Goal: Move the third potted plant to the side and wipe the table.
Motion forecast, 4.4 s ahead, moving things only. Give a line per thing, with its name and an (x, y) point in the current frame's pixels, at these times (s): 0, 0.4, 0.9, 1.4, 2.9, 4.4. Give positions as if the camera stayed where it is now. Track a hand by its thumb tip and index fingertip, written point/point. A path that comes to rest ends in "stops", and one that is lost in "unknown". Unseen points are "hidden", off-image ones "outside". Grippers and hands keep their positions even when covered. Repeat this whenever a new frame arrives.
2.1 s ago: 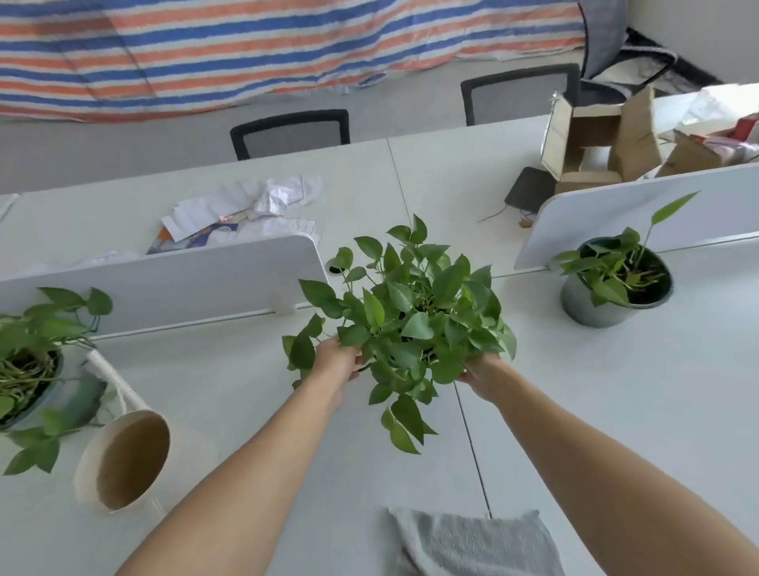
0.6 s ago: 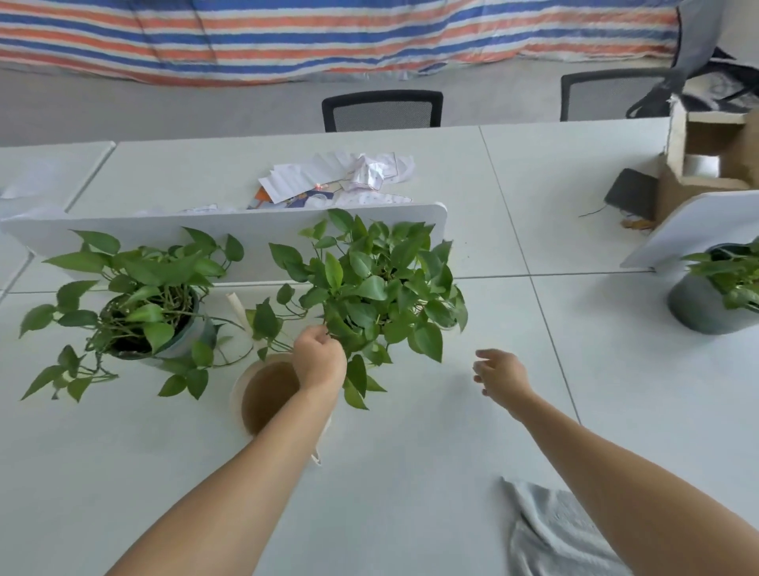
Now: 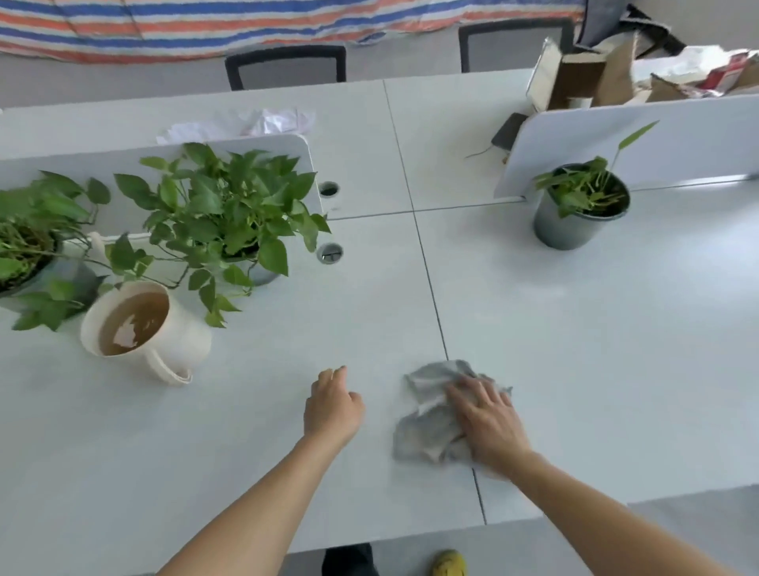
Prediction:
gray cloth: (451, 410) (494, 376) (463, 314) (433, 269) (408, 233) (372, 309)
left hand: (346, 389)/(340, 365) (378, 348)/(364, 325) (381, 328)/(361, 320) (376, 336)/(361, 314) (245, 352)/(230, 340) (245, 353)/(230, 341)
right hand: (458, 439)/(450, 398) (476, 379)/(482, 347) (443, 306)/(453, 277) (410, 263)/(419, 238) (363, 221)/(388, 206) (342, 315)/(338, 289)

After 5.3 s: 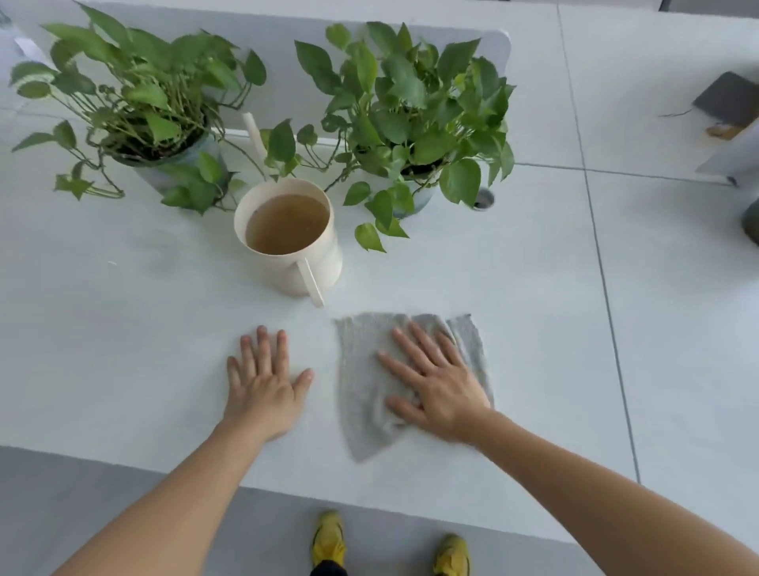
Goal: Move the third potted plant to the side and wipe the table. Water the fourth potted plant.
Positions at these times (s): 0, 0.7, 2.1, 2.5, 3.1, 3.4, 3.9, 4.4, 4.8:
bushy pothos in gray pot: (409, 131) (409, 131) (460, 161) (502, 175) (611, 113) (592, 143) stops
gray cloth: (409, 378) (414, 410) stops
left hand: (306, 366)/(276, 329) (261, 380)/(272, 340) (325, 99)/(338, 100) (428, 141)/(447, 148) (522, 138)/(539, 144) (500, 152)/(512, 154) (449, 169)/(448, 170) (234, 161)/(250, 165) (231, 222)/(254, 222)
right hand: (390, 395)/(383, 350) (363, 417)/(389, 375) (497, 177)/(483, 198) unknown

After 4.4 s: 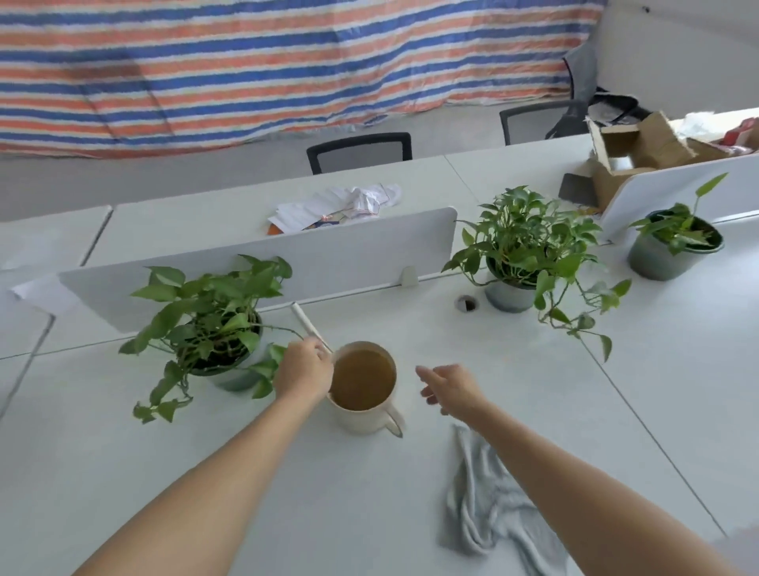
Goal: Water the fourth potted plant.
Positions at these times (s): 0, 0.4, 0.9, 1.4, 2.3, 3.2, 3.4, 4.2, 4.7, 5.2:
cream watering can: (363, 385) (360, 390) (346, 450) (244, 514) (169, 533) stops
gray cloth: (496, 505) (496, 505) (496, 505) (496, 505) (496, 505) (502, 438) (442, 470) (382, 349) (419, 307) (442, 332)
left hand: (317, 352)/(321, 349) (326, 399)/(342, 392) (294, 463)/(314, 450) (180, 512)/(204, 504) (239, 483)/(249, 457) (313, 466)/(299, 441) (326, 442)/(314, 417) (320, 407)/(307, 392) (319, 401)/(309, 390) (318, 409)/(308, 393)
right hand: (419, 367)/(420, 390) (394, 402)/(389, 411) (377, 476)/(368, 492) (251, 563)/(251, 575) (391, 538)/(401, 513) (468, 419)/(483, 397) (429, 462)/(416, 433) (359, 345)/(365, 323) (397, 302)/(416, 293) (428, 327)/(442, 310)

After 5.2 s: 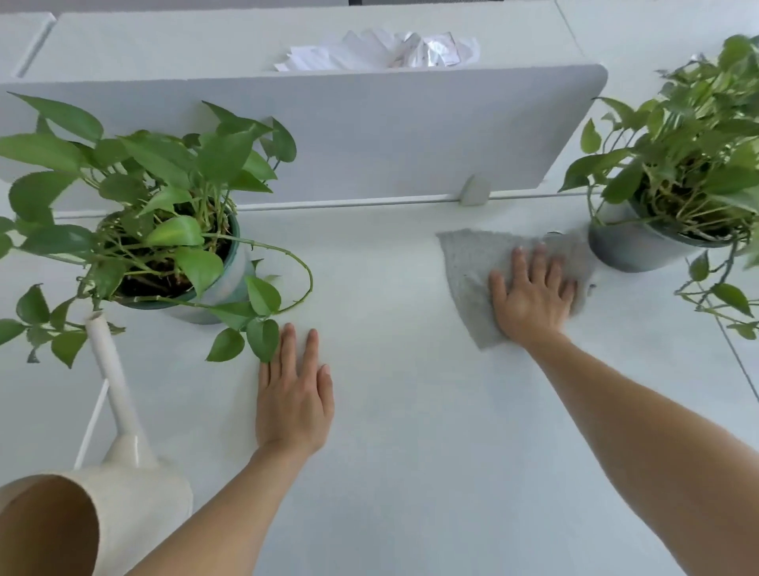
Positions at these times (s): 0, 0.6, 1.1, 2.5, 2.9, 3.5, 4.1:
gray cloth: (512, 283) (700, 573) (688, 435) (460, 543) (357, 496) (324, 392) (413, 494)
left hand: (320, 369)/(308, 339) (401, 448)/(395, 399) (492, 442)/(445, 373) outside/(221, 546) outside outside/(202, 554) (195, 550)/(212, 559)
right hand: (496, 274)/(520, 250) (668, 543)/(719, 531) (649, 414)/(683, 373) outside/(418, 511) (265, 565)/(297, 472) (250, 433)/(270, 372) (368, 572)/(382, 563)

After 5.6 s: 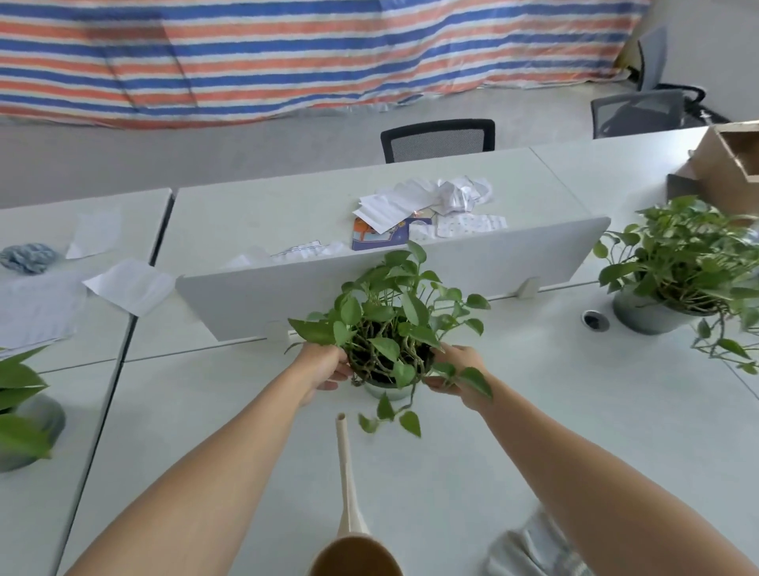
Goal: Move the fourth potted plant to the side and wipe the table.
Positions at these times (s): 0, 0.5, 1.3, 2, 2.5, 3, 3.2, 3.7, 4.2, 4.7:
trailing pothos in green pot: (389, 338) (419, 337) (541, 321) stops
cream watering can: (356, 558) (356, 558) (356, 558) (356, 558) (364, 569) outside outside outside outside outside
left hand: (341, 361)/(351, 362) (380, 364)/(390, 353) (517, 349)/(524, 343) (427, 416)/(428, 432) (310, 569)/outside outside outside outside outside outside
right hand: (432, 351)/(428, 358) (461, 342)/(458, 356) (586, 327)/(583, 335) (606, 435)/(581, 442) outside outside outside outside outside outside

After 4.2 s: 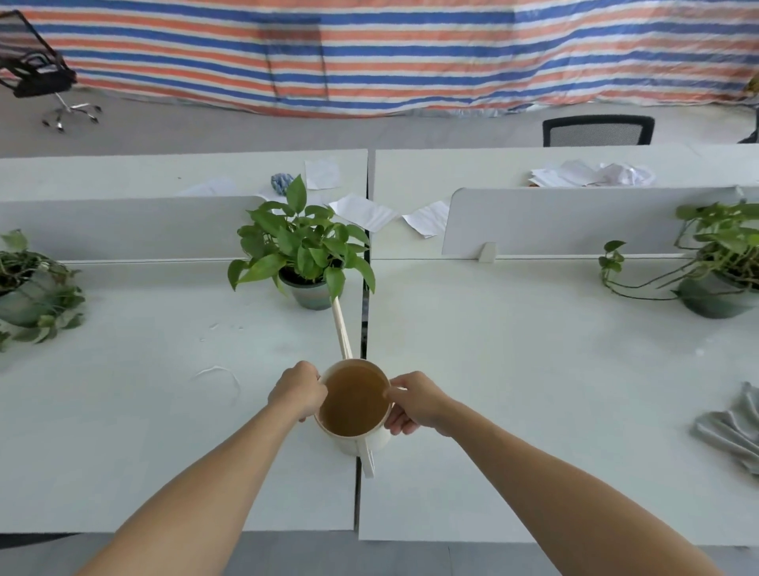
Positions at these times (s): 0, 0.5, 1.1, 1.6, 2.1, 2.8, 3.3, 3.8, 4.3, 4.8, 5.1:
cream watering can: (355, 406) (339, 411) stops
gray cloth: (733, 430) (733, 430) (712, 428) (629, 386) (585, 338) (582, 287) (502, 292) (525, 296) (552, 372) (566, 418) (640, 424)
left hand: (317, 385)/(318, 393) (421, 339)/(422, 343) (551, 411)/(537, 403) (497, 377)/(483, 362) (446, 333)/(429, 323) (449, 329)/(428, 320) (424, 338)/(404, 327) (422, 337)/(399, 329) (425, 339)/(400, 330) (435, 389)/(417, 367) (442, 383)/(421, 362)
right hand: (394, 397)/(382, 407) (525, 396)/(516, 402) (682, 428)/(667, 415) (617, 385)/(608, 366) (568, 335)/(569, 311) (570, 273)/(580, 261) (470, 291)/(482, 275) (512, 291)/(513, 276) (542, 377)/(535, 350) (556, 446)/(544, 416) (592, 418)/(611, 392)

